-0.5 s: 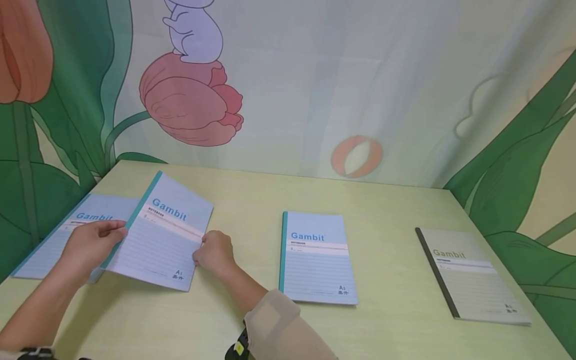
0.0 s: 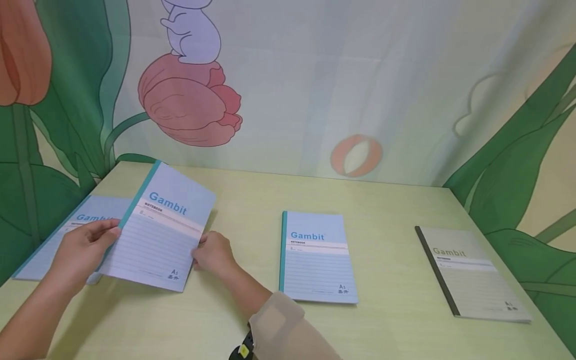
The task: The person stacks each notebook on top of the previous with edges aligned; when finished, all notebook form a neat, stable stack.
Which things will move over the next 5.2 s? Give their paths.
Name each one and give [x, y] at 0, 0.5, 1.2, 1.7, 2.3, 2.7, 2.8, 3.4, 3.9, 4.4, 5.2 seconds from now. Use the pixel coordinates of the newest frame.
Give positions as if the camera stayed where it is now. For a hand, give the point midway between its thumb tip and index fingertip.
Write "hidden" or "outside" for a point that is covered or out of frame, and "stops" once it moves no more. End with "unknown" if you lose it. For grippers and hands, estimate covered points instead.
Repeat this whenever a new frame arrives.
light blue Gambit notebook with teal spine: [159, 226] [159, 226] [162, 231] [172, 235] [186, 239] [204, 244] [207, 245] [219, 247] [235, 250] [248, 249] [267, 247]
left hand: [134, 221] [128, 225] [133, 232] [141, 236] [154, 242] [171, 248] [174, 249] [186, 254] [201, 259] [215, 258] [234, 256]
right hand: [203, 245] [206, 241] [210, 243] [216, 245] [231, 247] [246, 252] [250, 252] [261, 253] [274, 252] [285, 251] [301, 251]

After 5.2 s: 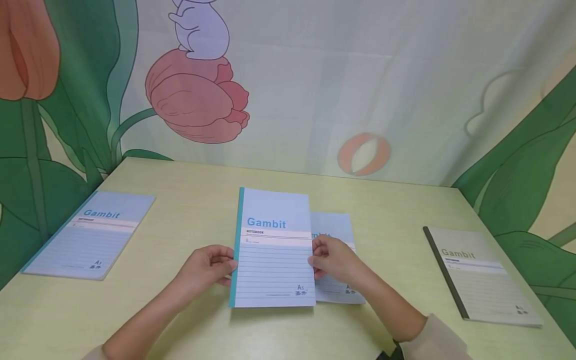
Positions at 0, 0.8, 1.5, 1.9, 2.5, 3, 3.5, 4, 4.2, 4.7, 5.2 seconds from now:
light blue Gambit notebook with teal spine: [274, 246] [288, 245] [303, 245] [308, 245] [316, 248] [324, 249] [327, 250] stops
left hand: [240, 254] [255, 252] [269, 250] [274, 249] [282, 251] [289, 250] stops
right hand: [307, 250] [320, 251] [333, 251] [338, 251] [345, 252] [351, 252] stops

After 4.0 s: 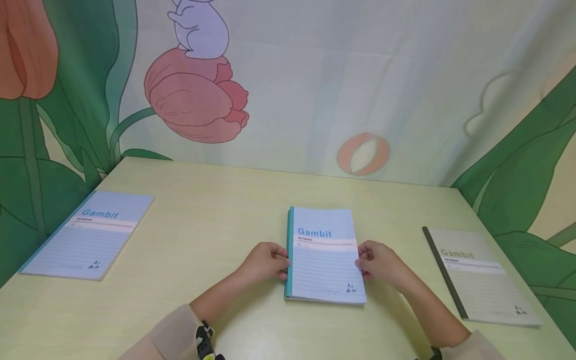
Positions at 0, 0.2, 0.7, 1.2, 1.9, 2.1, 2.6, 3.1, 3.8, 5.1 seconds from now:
left hand: [289, 253] [289, 253] [289, 255] [289, 255] [289, 255] [289, 256] [282, 252] [268, 245] [261, 244] [217, 239]
right hand: [351, 254] [351, 254] [351, 254] [350, 254] [351, 254] [350, 253] [357, 245] [347, 238] [327, 232] [269, 221]

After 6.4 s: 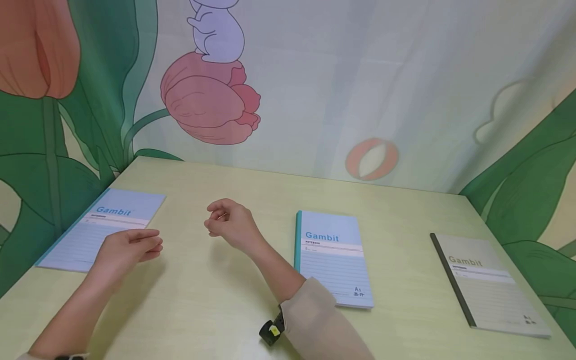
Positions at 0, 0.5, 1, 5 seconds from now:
left hand: [170, 232] [148, 233] [128, 235] unknown
right hand: [214, 215] [188, 214] [162, 223] [146, 252]

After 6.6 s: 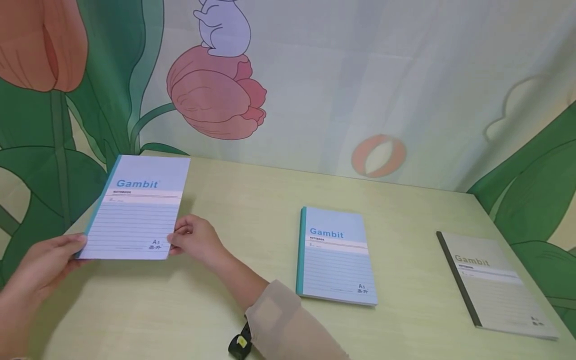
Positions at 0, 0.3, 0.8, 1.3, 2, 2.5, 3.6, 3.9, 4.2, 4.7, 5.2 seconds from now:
light blue Gambit notebook with teal spine: [137, 206] [141, 207] [151, 209] [160, 209] [173, 211] [183, 212] [207, 217] [212, 218] [216, 219] [229, 218] [241, 218]
left hand: [110, 231] [110, 233] [120, 235] [128, 235] [140, 238] [151, 239] [174, 244] [179, 245] [184, 247] [195, 246] [208, 247]
right hand: [180, 233] [184, 234] [195, 234] [203, 236] [215, 238] [225, 240] [247, 244] [251, 245] [255, 246] [266, 245] [278, 246]

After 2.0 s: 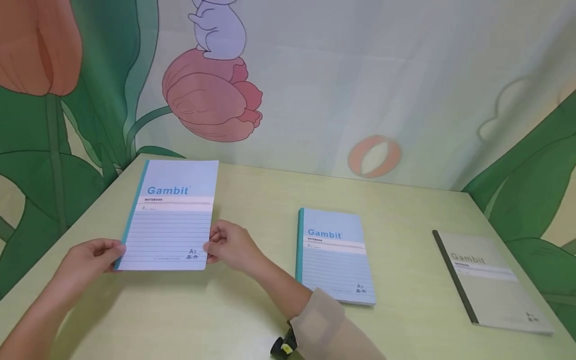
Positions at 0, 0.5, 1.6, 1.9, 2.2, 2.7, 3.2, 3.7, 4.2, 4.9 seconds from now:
light blue Gambit notebook with teal spine: [169, 213] [180, 215] [204, 219] [209, 220] [213, 221] [226, 220] [238, 219] [250, 220] [262, 219] [278, 222]
left hand: [137, 241] [147, 242] [171, 246] [176, 248] [181, 249] [192, 249] [205, 249] [215, 249] [227, 247] [243, 248]
right hand: [212, 240] [222, 242] [244, 246] [248, 246] [252, 248] [263, 246] [275, 247] [286, 248] [297, 248] [311, 251]

